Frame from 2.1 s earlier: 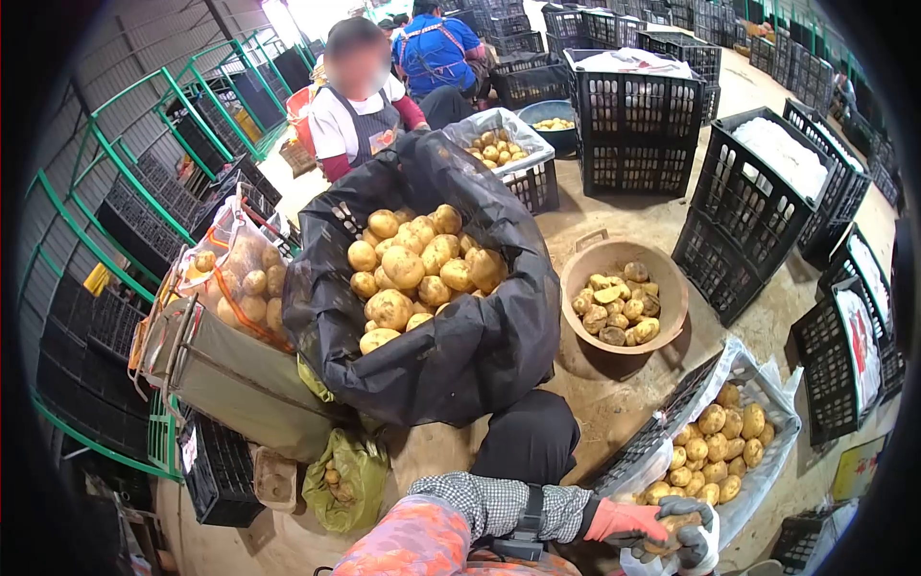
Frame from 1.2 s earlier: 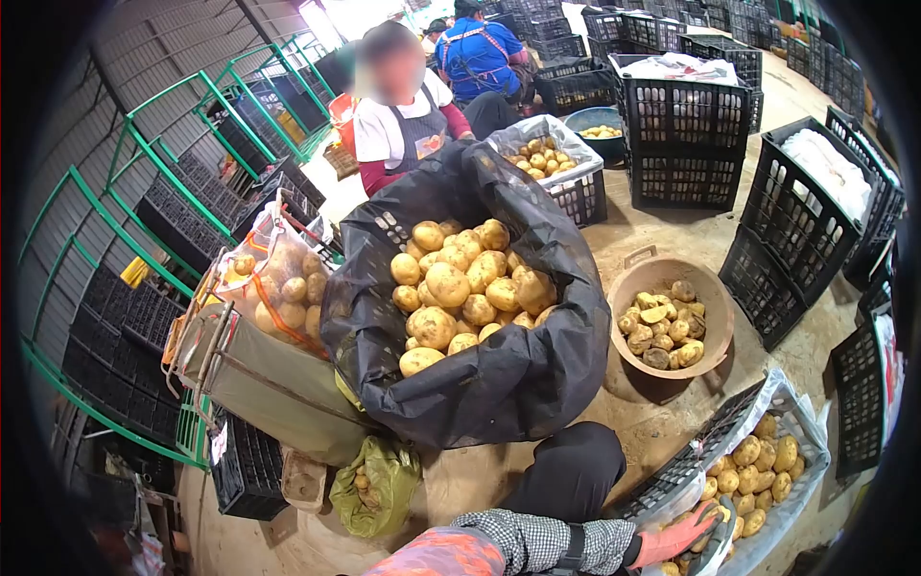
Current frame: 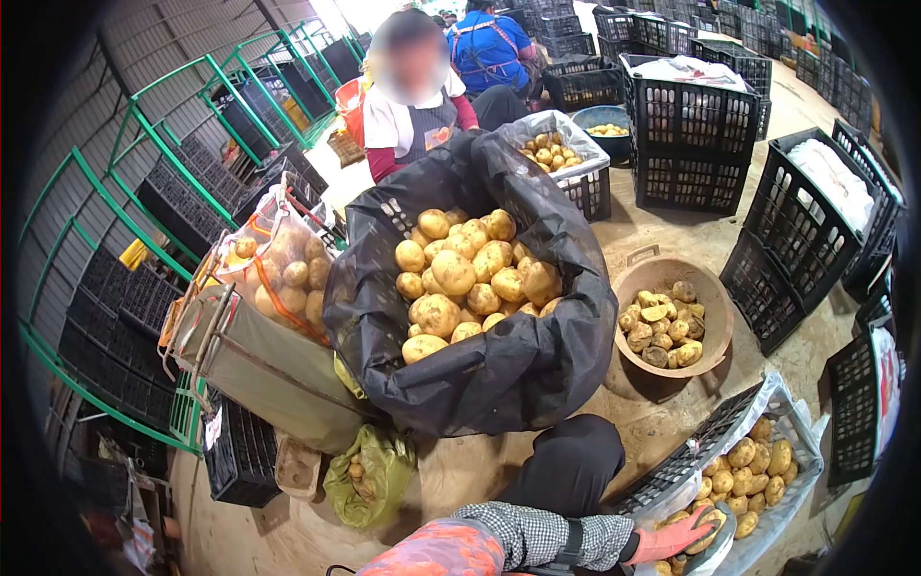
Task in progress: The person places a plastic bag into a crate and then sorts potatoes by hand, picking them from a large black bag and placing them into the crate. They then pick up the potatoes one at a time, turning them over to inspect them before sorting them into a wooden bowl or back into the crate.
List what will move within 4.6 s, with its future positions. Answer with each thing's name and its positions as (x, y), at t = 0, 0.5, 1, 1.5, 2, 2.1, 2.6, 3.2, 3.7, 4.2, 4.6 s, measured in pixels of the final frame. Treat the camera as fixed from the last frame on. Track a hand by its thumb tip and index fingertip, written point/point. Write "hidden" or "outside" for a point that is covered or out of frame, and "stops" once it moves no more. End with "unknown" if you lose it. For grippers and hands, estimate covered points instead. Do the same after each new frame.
oval yellow potato with a dirt patch: (701, 530) (701, 530) (698, 529) (704, 516) (700, 492) (701, 489) (702, 498) (720, 509) (731, 531) (715, 536) (713, 542)
left hand: (687, 541)/(711, 524) (681, 538)/(709, 527) (681, 538)/(709, 523) (707, 521)/(713, 498) (701, 506)/(706, 482) (702, 504)/(705, 479) (704, 504)/(703, 478) (700, 513)/(711, 491) (723, 535)/(735, 511) (701, 548)/(725, 509) (690, 558)/(714, 522)
right hand: (708, 530)/(718, 513) (709, 531)/(716, 513) (699, 530)/(708, 513) (721, 515)/(724, 502) (669, 510)/(701, 486) (668, 512)/(700, 486) (670, 525)/(706, 500) (695, 533)/(736, 492) (737, 537)/(741, 516) (724, 530)/(734, 515) (734, 526)/(738, 507)

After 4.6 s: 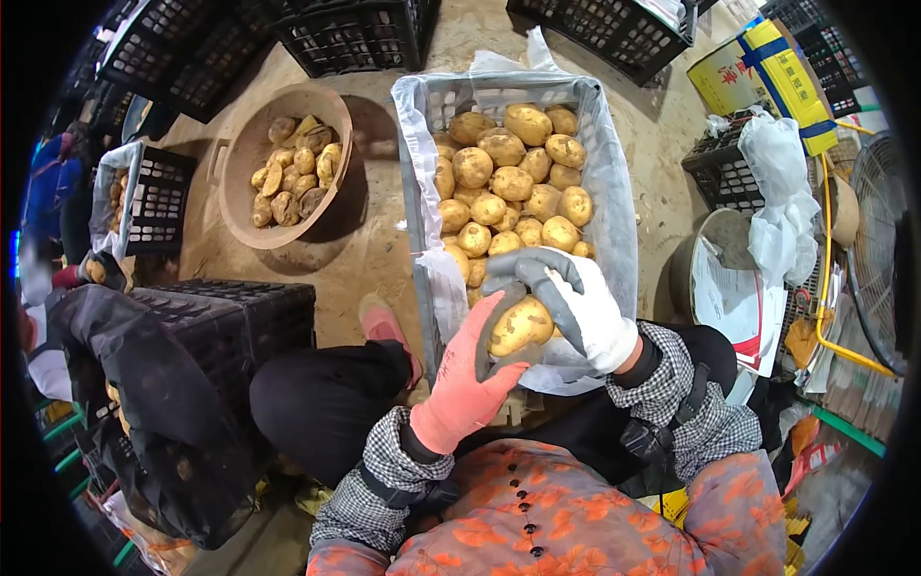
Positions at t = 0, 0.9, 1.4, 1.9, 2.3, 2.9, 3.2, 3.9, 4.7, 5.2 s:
oval yellow potato with a dirt patch: (521, 327) (485, 306) (486, 302) (110, 393) hidden hidden hidden hidden hidden hidden
round yellow potato: hidden hidden hidden hidden hidden (399, 290) (401, 312) (506, 366) (112, 438) hidden
speckled yellow potato: hidden hidden hidden hidden hidden hidden (463, 228) (531, 286) hidden hidden
left hand: (520, 362)/(500, 295) (481, 307)/(466, 264) (474, 317)/(454, 264) (122, 444)/(101, 383) (326, 289)/(352, 250) (346, 273)/(406, 240) (357, 276)/(409, 258) (498, 288)/(550, 288) (104, 447)/(85, 379) (458, 309)/(467, 252)
right hand: (515, 295)/(495, 264) (499, 350)/(495, 285) (500, 342)/(494, 271) (564, 184)/(547, 177) (495, 229)/(479, 201) (467, 250)/(480, 218) (467, 248)/(459, 206) (563, 246)/(527, 226) (558, 261)/(557, 219) (515, 281)/(488, 245)

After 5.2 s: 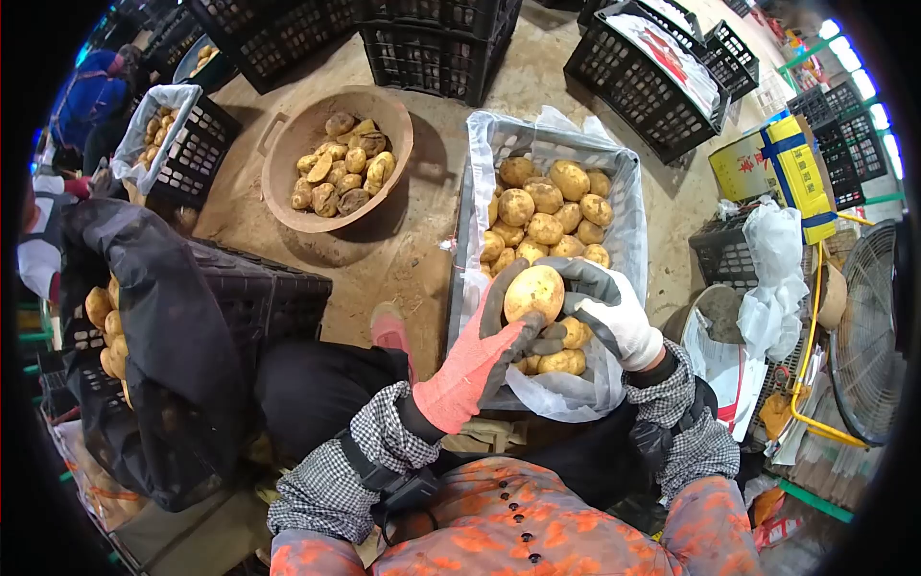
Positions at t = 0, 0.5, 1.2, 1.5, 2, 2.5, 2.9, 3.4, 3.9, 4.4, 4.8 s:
smooth pale potato: (534, 295) (551, 294) (109, 337) hidden hidden hidden hidden hidden hidden hidden hidden
large speckled potato: hidden hidden hidden hidden (510, 278) (545, 304) (536, 311) (541, 307) (534, 304) (487, 323) (70, 297)
left hand: (531, 309)/(530, 271) (548, 312)/(535, 265) (135, 332)/(165, 239) (434, 292)/(425, 241) (518, 313)/(487, 268) (571, 343)/(550, 256) (535, 291)/(536, 260) (549, 334)/(533, 261) (498, 278)/(535, 246) (480, 348)/(462, 277) (69, 324)/(91, 232)
right hand: (567, 300)/(546, 269) (578, 290)/(556, 276) (555, 282)/(566, 265) (540, 284)/(566, 255) (527, 311)/(546, 239) (561, 358)/(592, 258) (555, 341)/(568, 263) (549, 357)/(574, 262) (550, 335)/(564, 277) (521, 337)/(516, 325) (588, 245)/(576, 235)

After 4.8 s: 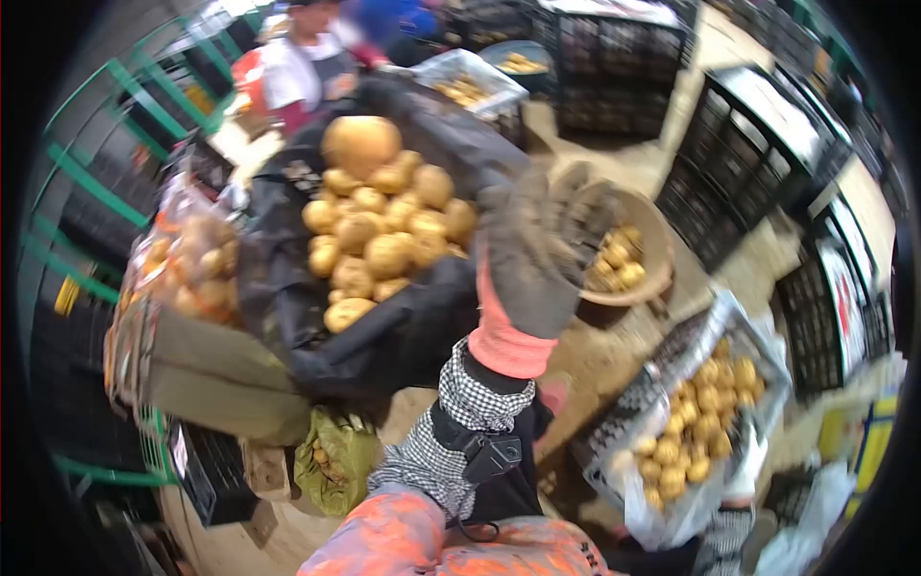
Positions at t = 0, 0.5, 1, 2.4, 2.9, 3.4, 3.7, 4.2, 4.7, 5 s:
large speckled potato: (361, 144) hidden hidden hidden hidden (307, 220) stops
golden yellow potato: hidden hidden (692, 402) (699, 476) hidden hidden hidden hidden (673, 479) (672, 482)
large dirt-smudged potato: hidden hidden hidden (732, 450) (714, 453) (695, 462) (688, 472) (714, 431) (706, 458) (704, 461)
left hand: (487, 192)/(549, 162) (713, 378)/(711, 377) (697, 402)/(691, 379) (711, 477)/(734, 424) (700, 478)/(711, 426) (682, 482)/(700, 430) (677, 491)/(697, 445) (709, 447)/(711, 407) (688, 479)/(712, 438) (692, 479)/(710, 444)
right hand: (747, 417)/(742, 408) (708, 420)/(726, 400) (712, 406)/(716, 395) (746, 447)/(749, 420) (739, 447)/(724, 434) (712, 446)/(705, 442) (705, 463)/(699, 455) (725, 438)/(725, 427) (703, 464)/(719, 443) (726, 449)/(722, 445)

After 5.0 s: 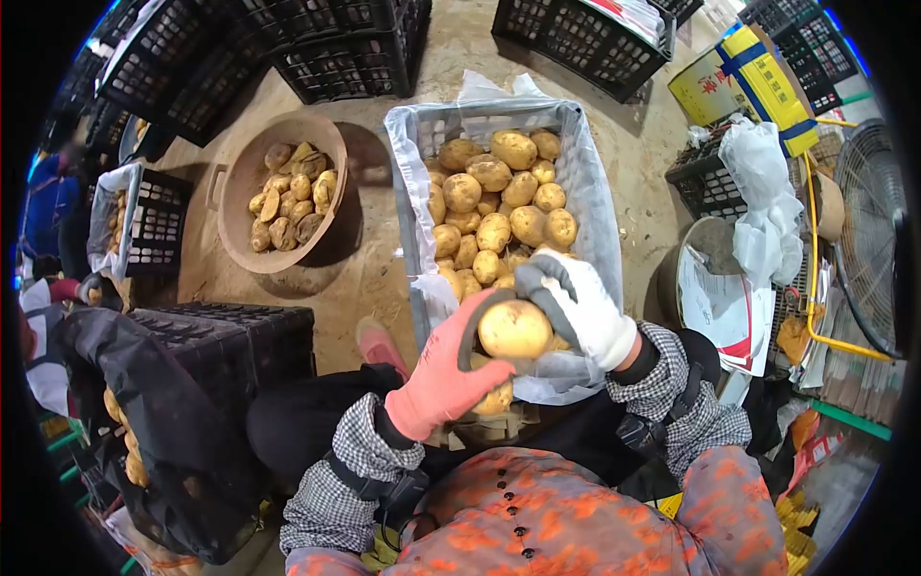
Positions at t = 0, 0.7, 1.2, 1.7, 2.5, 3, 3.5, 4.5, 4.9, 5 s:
golden yellow potato: (491, 395) (481, 390) (475, 376) (484, 366) (472, 392) (482, 403) (134, 464) hidden hidden hidden
large dirt-smudged potato: (514, 330) (494, 306) (492, 301) (500, 296) (496, 299) (496, 335) (95, 430) hidden hidden hidden
long potato with a brown spot: hidden hidden hidden hidden hidden hidden hidden (425, 257) (468, 310) (484, 322)
left hand: (515, 367)/(505, 299) (494, 350)/(470, 270) (472, 328)/(468, 264) (487, 301)/(480, 267) (489, 325)/(487, 262) (500, 359)/(482, 287) (120, 426)/(102, 417) (395, 284)/(379, 248) (479, 321)/(468, 272) (477, 311)/(480, 279)
right hand: (529, 289)/(524, 284) (526, 280)/(498, 272) (504, 350)/(494, 254) (500, 340)/(494, 251) (547, 244)/(515, 230) (503, 311)/(489, 295) (571, 201)/(541, 198) (504, 237)/(484, 230) (502, 344)/(490, 269) (502, 354)/(492, 276)

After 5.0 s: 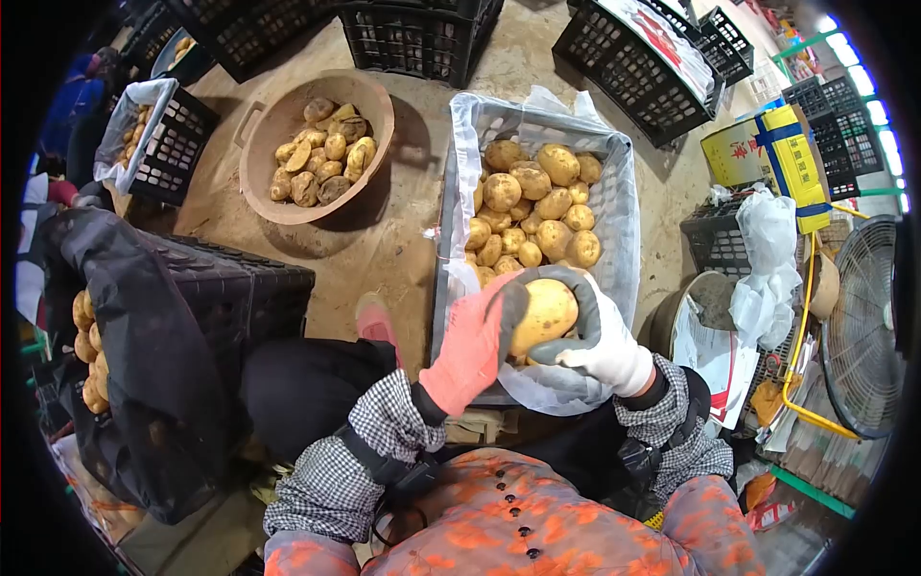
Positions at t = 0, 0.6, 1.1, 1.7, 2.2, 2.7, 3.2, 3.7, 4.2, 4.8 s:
long potato with a brown spot: (541, 315) (538, 295) (555, 287) (557, 319) (530, 316) (89, 400) hidden hidden hidden hidden
muddy round potato: (583, 249) (583, 249) (583, 249) (583, 249) (583, 249) (564, 269) (540, 294) (547, 298) (540, 304) (536, 325)
left hand: (517, 307)/(524, 277) (510, 288)/(515, 262) (534, 325)/(517, 245) (527, 356)/(519, 266) (511, 343)/(503, 267) (144, 336)/(155, 261) (537, 340)/(513, 263) (555, 326)/(549, 260) (538, 306)/(524, 266) (504, 309)/(517, 287)
right hand: (537, 353)/(541, 276) (529, 340)/(543, 265) (554, 337)/(570, 235) (589, 270)/(563, 251) (580, 279)/(563, 256) (587, 254)/(578, 231) (547, 341)/(552, 255) (550, 352)/(571, 267) (531, 356)/(552, 272) (524, 374)/(545, 289)

